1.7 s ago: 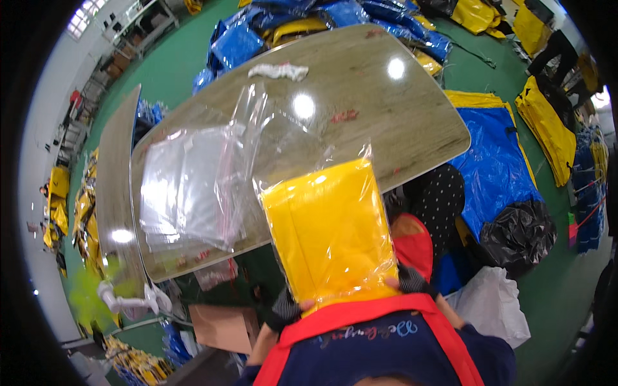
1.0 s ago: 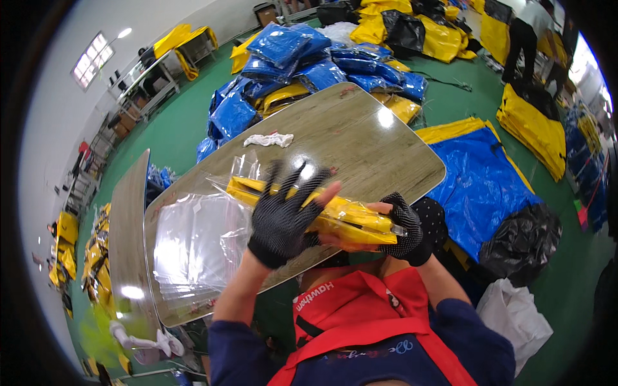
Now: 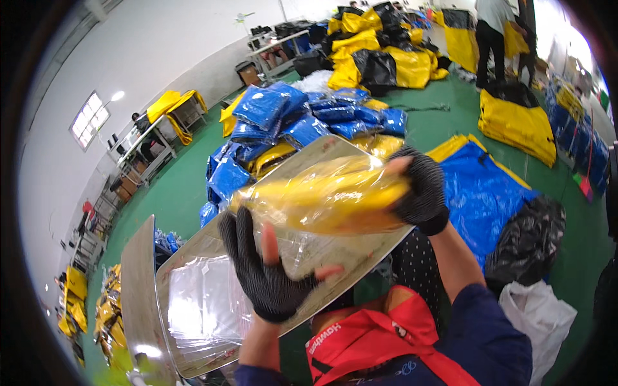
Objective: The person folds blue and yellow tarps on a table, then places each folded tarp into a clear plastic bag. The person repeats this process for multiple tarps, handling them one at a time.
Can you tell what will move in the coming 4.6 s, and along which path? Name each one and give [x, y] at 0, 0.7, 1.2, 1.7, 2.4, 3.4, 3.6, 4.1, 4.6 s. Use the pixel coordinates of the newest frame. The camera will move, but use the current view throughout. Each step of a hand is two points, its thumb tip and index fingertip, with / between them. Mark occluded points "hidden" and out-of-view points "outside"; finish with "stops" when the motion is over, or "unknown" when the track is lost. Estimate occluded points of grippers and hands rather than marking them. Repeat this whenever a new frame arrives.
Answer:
folded yellow tarp in clear plastic bag: [323, 196] [322, 235] [339, 282] [365, 302] [352, 308] [346, 305] [346, 305] [216, 179] [280, 132]
blue tarp with black end: [488, 203] [488, 203] [488, 203] [488, 203] [488, 203] [488, 203] [488, 203] [471, 215] [487, 189]
left hand: [335, 262]/[261, 220] [178, 256]/[211, 247] [244, 233]/[273, 237] [272, 230]/[279, 227] [255, 237]/[262, 237] [308, 257]/[294, 234] [327, 273]/[301, 259] [185, 170]/[190, 170] [286, 210]/[299, 215]
right hand: [375, 197]/[388, 167] [394, 160]/[382, 159] [344, 194]/[346, 200] [280, 228]/[284, 225] [330, 198]/[336, 206] [368, 239]/[351, 225] [361, 238]/[361, 208] [411, 233]/[421, 212] [454, 148]/[450, 154]

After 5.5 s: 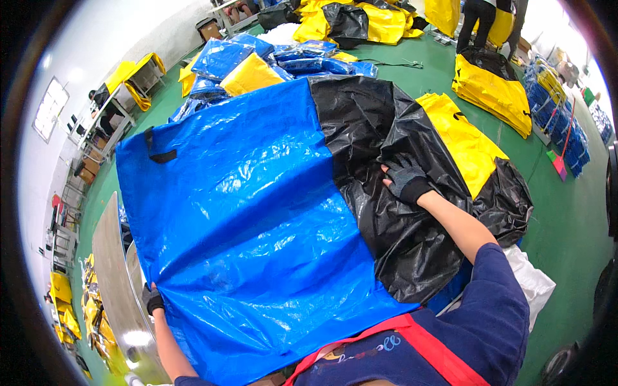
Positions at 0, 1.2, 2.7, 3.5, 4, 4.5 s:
blue tarp with black end: [295, 212] [255, 213] [302, 237] [295, 240] [273, 271] [290, 250]
left hand: [151, 281]/[149, 283] [273, 227]/[252, 196] [259, 267]/[244, 240] [310, 247]/[314, 227] [192, 349]/[179, 337] [180, 317]/[154, 314]
right hand: [385, 178]/[388, 168] [237, 133]/[226, 120] [382, 176]/[390, 148] [337, 166]/[344, 161] [348, 158]/[356, 154] [335, 173]/[345, 161]

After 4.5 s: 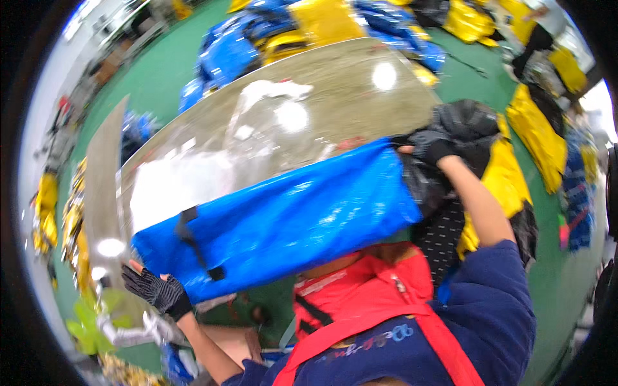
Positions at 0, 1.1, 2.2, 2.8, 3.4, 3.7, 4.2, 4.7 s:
blue tarp with black end: [314, 210] [368, 191] [304, 202] [262, 223] [269, 223] [274, 215] [309, 193] [353, 183]
left hand: [172, 264]/[142, 256] [355, 215]/[343, 177] [383, 193]/[368, 158] [282, 252]/[267, 211] [168, 253]/[165, 252] [160, 271]/[174, 266] [263, 201]/[254, 169] [385, 158]/[357, 126]
right hand: [399, 150]/[409, 141] [468, 159]/[462, 138] [385, 195]/[397, 170] [332, 249]/[311, 235] [281, 232]/[275, 190] [272, 219]/[262, 196] [277, 221]/[270, 203] [317, 256]/[312, 233]

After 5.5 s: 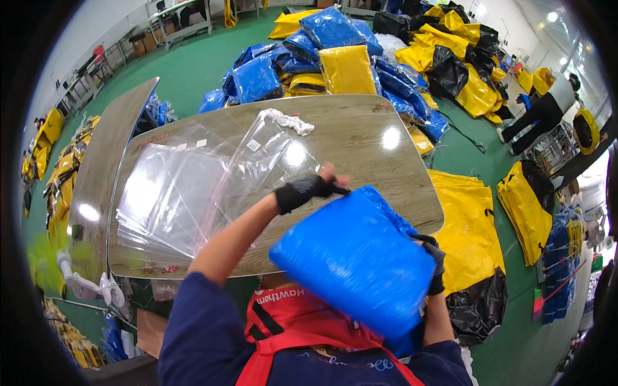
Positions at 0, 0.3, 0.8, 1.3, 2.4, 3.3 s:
blue tarp with black end: [355, 259] [356, 214] [365, 234] [358, 237] [304, 277] [293, 276]
clear plastic bag: [266, 174] [266, 174] [266, 174] [266, 176] [276, 184] [301, 177]
left hand: [339, 185]/[349, 181] [361, 242]/[361, 196] [312, 139]/[306, 136] [268, 204]/[269, 188] [283, 223]/[290, 207] [275, 250]/[270, 216]
right hand: [415, 251]/[412, 242] [389, 244]/[384, 236] [395, 272]/[394, 262] [392, 267]/[397, 250] [351, 301]/[349, 289] [348, 223]/[344, 232]

